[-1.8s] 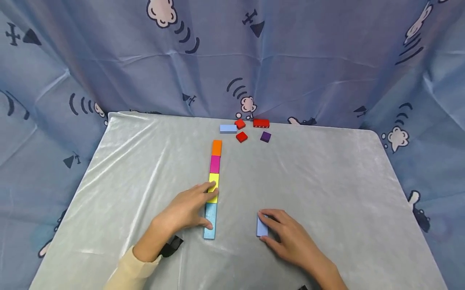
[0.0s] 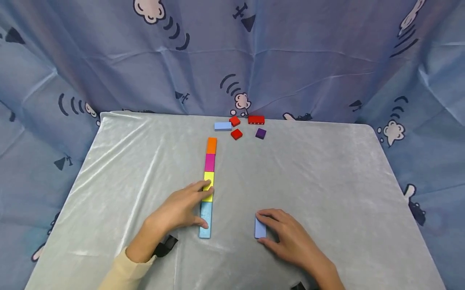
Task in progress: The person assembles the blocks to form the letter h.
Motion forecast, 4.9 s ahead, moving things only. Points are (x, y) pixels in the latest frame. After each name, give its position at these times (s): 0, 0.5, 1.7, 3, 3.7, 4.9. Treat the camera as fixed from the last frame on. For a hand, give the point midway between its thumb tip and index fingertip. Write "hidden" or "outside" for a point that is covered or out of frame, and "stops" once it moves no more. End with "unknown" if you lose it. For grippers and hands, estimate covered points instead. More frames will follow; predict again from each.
right hand: (265, 227) (265, 226) (263, 226) (259, 197) (251, 170) (240, 148)

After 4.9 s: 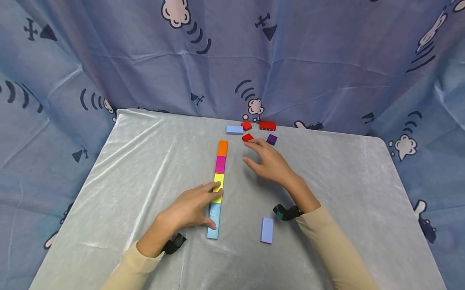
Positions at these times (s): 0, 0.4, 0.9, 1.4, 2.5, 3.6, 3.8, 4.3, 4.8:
periwinkle blue rectangular block: (235, 130) (235, 130) (235, 130) (232, 130) (234, 136) (236, 140) (235, 141) (238, 149) (247, 169)
right hand: (252, 152) (248, 147) (240, 139) (238, 134) (239, 137) (241, 139) (240, 140) (244, 147) (251, 168)

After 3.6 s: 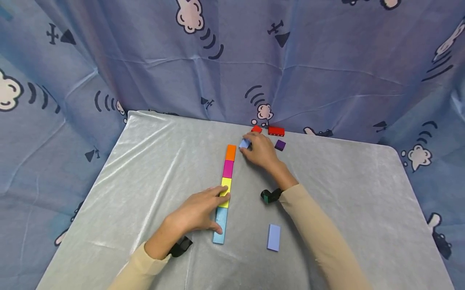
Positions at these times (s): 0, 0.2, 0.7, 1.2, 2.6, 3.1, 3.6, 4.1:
periwinkle blue rectangular block: (245, 144) (244, 145) (247, 153) (255, 174) (267, 192) (273, 199) (275, 205) (275, 208)
right hand: (249, 144) (249, 144) (252, 151) (259, 173) (271, 191) (278, 199) (280, 203) (281, 206)

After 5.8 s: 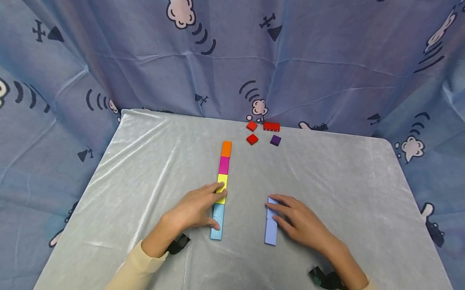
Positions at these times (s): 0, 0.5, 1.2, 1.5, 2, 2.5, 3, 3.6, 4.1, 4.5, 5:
right hand: (277, 211) (276, 222) (276, 225) (276, 225) (276, 226) (278, 222) (276, 222) (275, 222) (276, 221) (277, 212) (281, 195)

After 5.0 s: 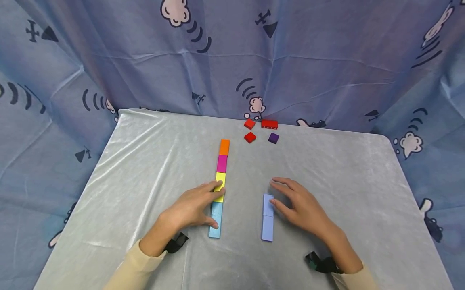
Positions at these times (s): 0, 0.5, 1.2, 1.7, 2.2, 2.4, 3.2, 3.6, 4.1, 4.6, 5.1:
right hand: (279, 193) (278, 176) (277, 154) (275, 142) (272, 133) (273, 131) (271, 127) (271, 128) (272, 130) (276, 134) (279, 138)

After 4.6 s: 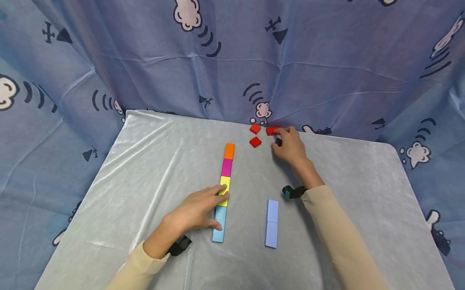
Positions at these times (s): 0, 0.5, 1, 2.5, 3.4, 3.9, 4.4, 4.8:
small dark purple square block: (279, 143) (279, 144) (277, 148) (273, 188) (273, 193) stops
right hand: (282, 139) (284, 143) (283, 148) (279, 189) (279, 192) stops

